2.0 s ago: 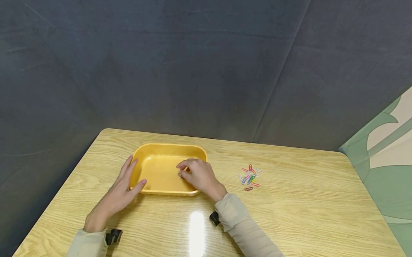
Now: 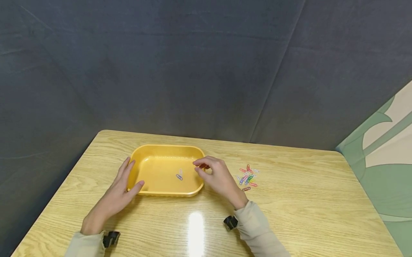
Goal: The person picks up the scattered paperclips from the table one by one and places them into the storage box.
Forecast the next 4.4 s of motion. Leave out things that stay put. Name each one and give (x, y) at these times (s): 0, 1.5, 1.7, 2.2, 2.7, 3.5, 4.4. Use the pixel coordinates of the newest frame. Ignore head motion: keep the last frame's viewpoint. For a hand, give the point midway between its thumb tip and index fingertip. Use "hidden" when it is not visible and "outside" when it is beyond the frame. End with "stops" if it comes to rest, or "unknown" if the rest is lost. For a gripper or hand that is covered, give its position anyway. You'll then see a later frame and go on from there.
right hand: (199, 168) (224, 174) (227, 175) (235, 177) (241, 180) (250, 184) (251, 189)

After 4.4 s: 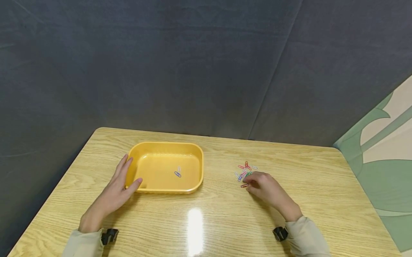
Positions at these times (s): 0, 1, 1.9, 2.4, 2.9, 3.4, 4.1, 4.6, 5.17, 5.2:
red paperclip: (245, 186) (245, 185) (245, 181) (240, 180) (235, 177) (228, 174) (219, 171) (213, 168) (206, 168) (205, 168)
right hand: (250, 186) (249, 186) (247, 184) (244, 183) (239, 180) (233, 177) (224, 172) (219, 170) (211, 169) (210, 169)

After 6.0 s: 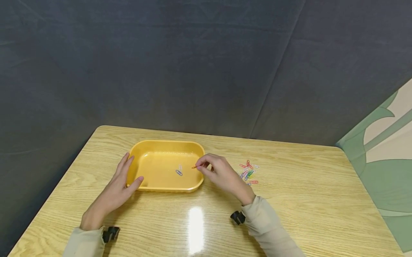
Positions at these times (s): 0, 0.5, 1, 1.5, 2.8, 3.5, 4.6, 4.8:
red paperclip: (195, 167) (189, 168) (183, 167) (178, 168) (172, 170) (172, 174) (178, 176) (178, 176)
right hand: (201, 168) (194, 169) (189, 168) (184, 168) (175, 169) (176, 173) (178, 166) (182, 165)

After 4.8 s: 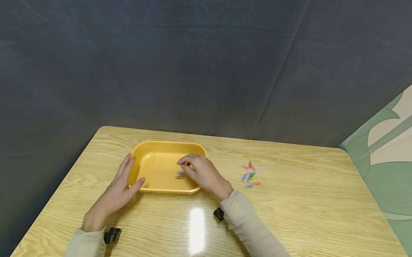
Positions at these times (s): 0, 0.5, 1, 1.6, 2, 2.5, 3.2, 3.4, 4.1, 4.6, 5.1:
right hand: (184, 166) (190, 165) (195, 165) (206, 166) (215, 168) (231, 171) (245, 175) (248, 176) (250, 183) (252, 187) (253, 191)

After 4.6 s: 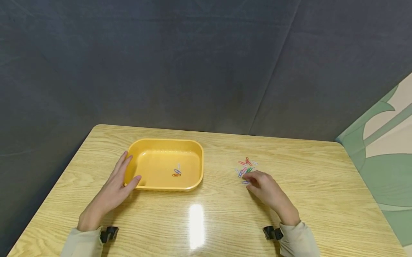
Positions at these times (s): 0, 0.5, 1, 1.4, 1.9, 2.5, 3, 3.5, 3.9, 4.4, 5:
purple-blue paperclip: (246, 183) (246, 185) (245, 186) (246, 186) (245, 186) (244, 186) (245, 184) (244, 181) (244, 179) (243, 180) (236, 176)
right hand: (249, 183) (250, 187) (251, 188) (251, 188) (251, 188) (251, 188) (249, 186) (247, 184) (247, 183) (246, 184) (240, 180)

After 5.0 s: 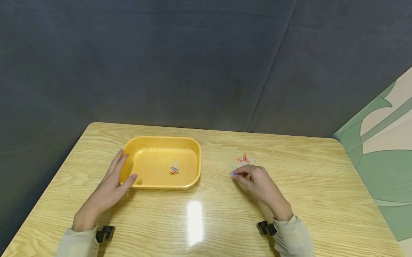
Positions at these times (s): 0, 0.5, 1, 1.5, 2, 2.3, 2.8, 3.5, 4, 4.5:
purple-blue paperclip: (234, 174) (223, 169) (215, 163) (206, 160) (195, 159) (188, 159) (179, 163) (171, 164) (167, 166) (165, 165)
right hand: (238, 177) (228, 172) (221, 165) (211, 161) (201, 160) (193, 160) (186, 163) (177, 166) (174, 166) (172, 165)

